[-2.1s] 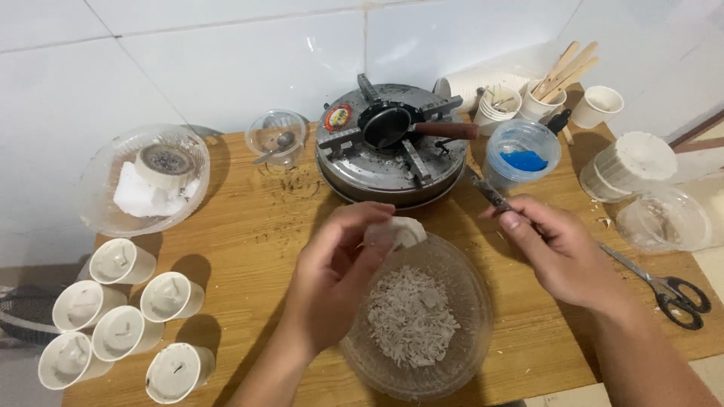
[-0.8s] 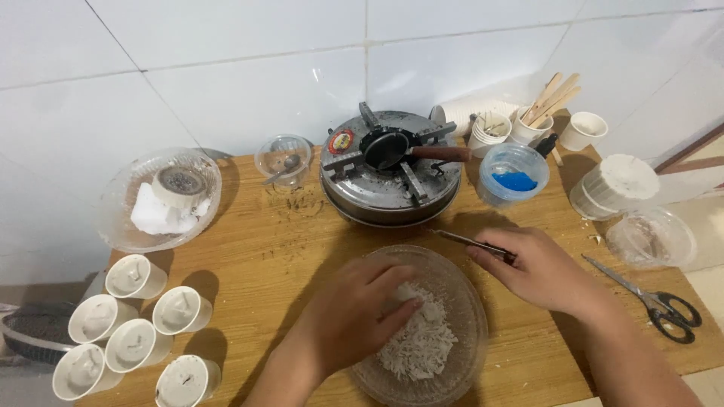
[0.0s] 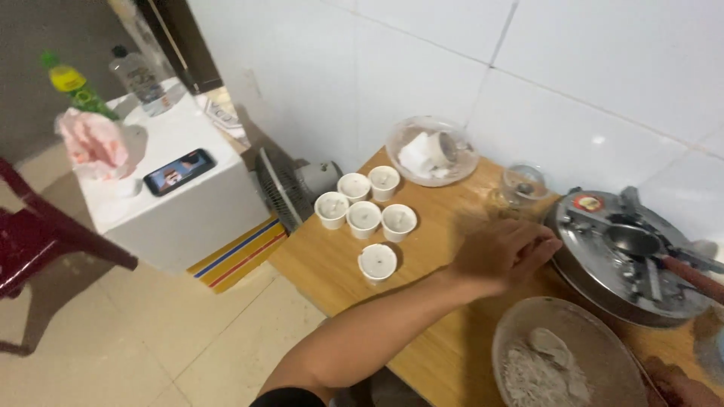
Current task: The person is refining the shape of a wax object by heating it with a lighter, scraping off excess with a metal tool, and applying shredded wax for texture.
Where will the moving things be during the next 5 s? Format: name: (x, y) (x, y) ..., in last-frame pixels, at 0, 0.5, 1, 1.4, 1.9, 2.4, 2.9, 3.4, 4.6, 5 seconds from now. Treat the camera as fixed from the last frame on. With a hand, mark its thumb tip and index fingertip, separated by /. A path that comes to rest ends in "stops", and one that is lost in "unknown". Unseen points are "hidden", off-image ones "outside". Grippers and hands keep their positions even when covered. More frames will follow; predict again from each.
thin metal knife: (649, 381) (642, 373) (632, 363) (620, 351) stops
small metal pot with wooden handle: (637, 242) (637, 242) (640, 242) (707, 248) outside outside outside outside stops
left hand: (553, 249)/(553, 244) (528, 232)/(535, 228) (541, 248)/(535, 258) (553, 265)/(550, 288) (567, 300)/(554, 317) (557, 267)/(544, 270) (541, 242)/(543, 248) (537, 245)/(542, 247) (522, 238)/(510, 251) (525, 253)/(531, 258)

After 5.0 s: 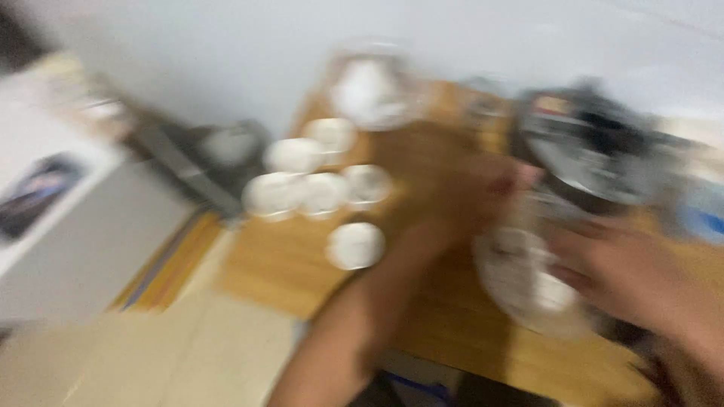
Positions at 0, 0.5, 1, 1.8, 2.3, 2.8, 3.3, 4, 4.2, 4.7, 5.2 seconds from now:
left hand: (532, 181)/(534, 184) (557, 174)/(544, 185) (558, 175)/(545, 187) (558, 176)/(547, 186) (560, 177)/(546, 187) (549, 180)/(541, 189) (554, 176)/(545, 187) (557, 180)/(544, 192) (563, 176)/(553, 186) stops
right hand: (559, 271)/(552, 245) (569, 284)/(569, 280) (538, 298)/(554, 275) (540, 289)/(551, 285) (571, 282)/(568, 275) (670, 310)/(661, 287) (682, 334)/(669, 312) (629, 305)/(624, 282) (561, 306)/(575, 290) (558, 295)/(567, 292) (584, 288)/(577, 291)

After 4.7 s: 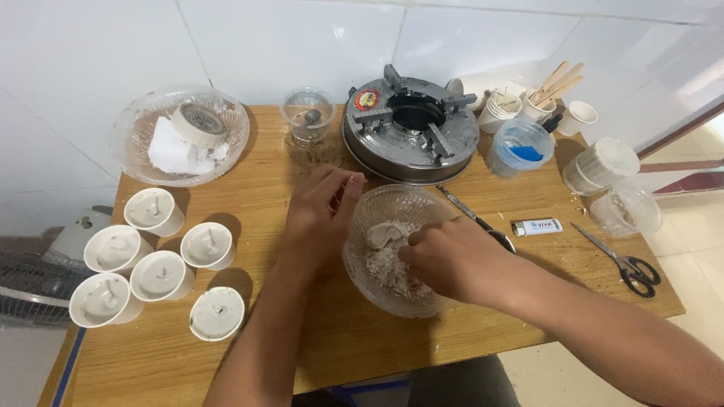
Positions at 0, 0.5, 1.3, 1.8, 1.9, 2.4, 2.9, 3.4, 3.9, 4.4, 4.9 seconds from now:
white wax chunk: (384, 234) (384, 234) (384, 234) (384, 234) (384, 234) (384, 234) (384, 234) (384, 234) (384, 235) (401, 230) (372, 236)
right hand: (414, 270)/(422, 263) (421, 260)/(420, 264) (496, 257)/(494, 250) (501, 258)/(492, 253) (503, 259)/(502, 263) (503, 261)/(492, 255) (458, 252)/(446, 246) (421, 248)/(427, 247) (399, 242)/(401, 228) (415, 233)/(425, 226) (394, 228)/(375, 212)

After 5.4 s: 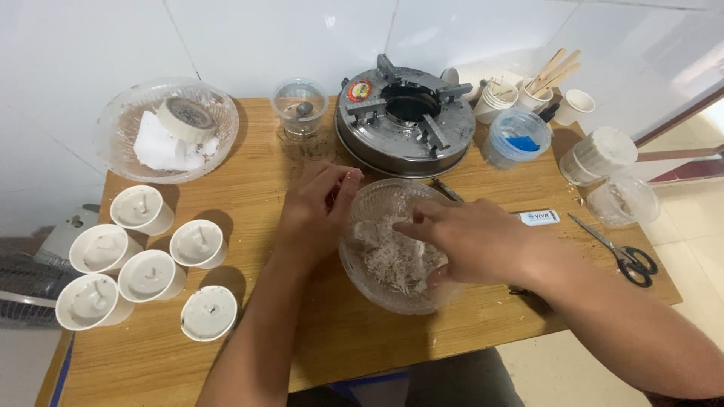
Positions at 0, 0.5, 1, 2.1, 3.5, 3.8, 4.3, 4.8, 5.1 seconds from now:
right hand: (429, 282)/(405, 234) (395, 269)/(407, 230) (390, 280)/(403, 239) (394, 267)/(406, 262) (489, 252)/(478, 242) (493, 255)/(483, 241) (490, 255)/(484, 251) (497, 251)/(490, 245) (433, 270)/(424, 247)

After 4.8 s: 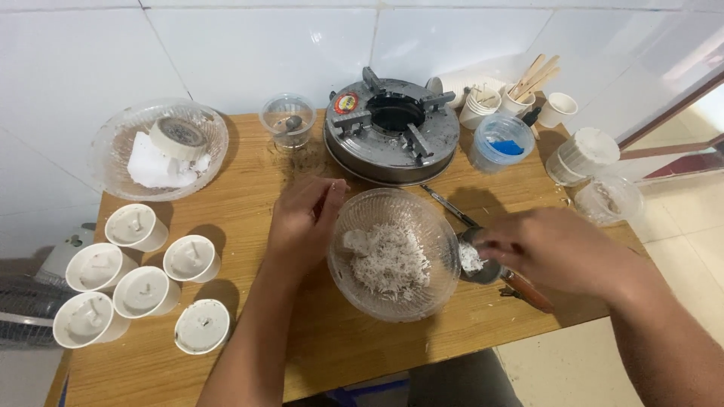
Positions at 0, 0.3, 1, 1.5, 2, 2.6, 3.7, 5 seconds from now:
white wax chunk: (356, 240) (356, 240) (356, 240) (356, 240) (356, 240) (356, 240) (356, 240) (402, 230)
left hand: (339, 186)/(343, 196) (339, 181)/(342, 198) (339, 182)/(343, 194) (338, 181)/(342, 195) (339, 180)/(342, 196) (340, 185)/(338, 207) (338, 186)/(342, 197) (354, 193)/(356, 195)
right hand: (481, 255)/(476, 249) (419, 276)/(410, 254) (398, 276)/(406, 268) (398, 265)/(405, 267) (403, 265)/(406, 268) (474, 259)/(465, 245) (442, 255)/(433, 242) (412, 248)/(387, 216)

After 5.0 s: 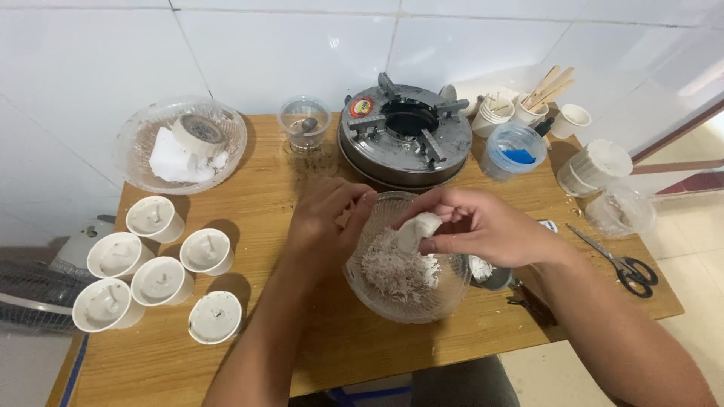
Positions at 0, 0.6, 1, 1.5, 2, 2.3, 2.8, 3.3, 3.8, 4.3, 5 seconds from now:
white wax chunk: (416, 231) (412, 224) (410, 220) (403, 214) (382, 185) (379, 182) (377, 181) (371, 176) (372, 179) (369, 179) (414, 158)
thin metal knife: (464, 208) (464, 208) (464, 208) (464, 208) (464, 208) (464, 208) (464, 208) (464, 208) (464, 208) (479, 207) (536, 177)
left hand: (373, 192)/(374, 194) (392, 215)/(391, 214) (401, 233)/(396, 226) (401, 236)/(395, 229) (386, 205)/(383, 196) (380, 198)/(379, 189) (380, 194)/(374, 181) (375, 191)/(370, 182) (378, 192)/(369, 181) (373, 192)/(363, 179) (416, 178)/(405, 157)
right hand: (427, 248)/(403, 216) (416, 235)/(405, 199) (419, 233)/(414, 198) (419, 224)/(418, 193) (417, 251)/(409, 247) (411, 266)/(402, 269) (410, 262)/(391, 268) (559, 202)/(545, 189) (516, 226)/(506, 218) (480, 226)/(496, 229) (510, 184)/(497, 179)

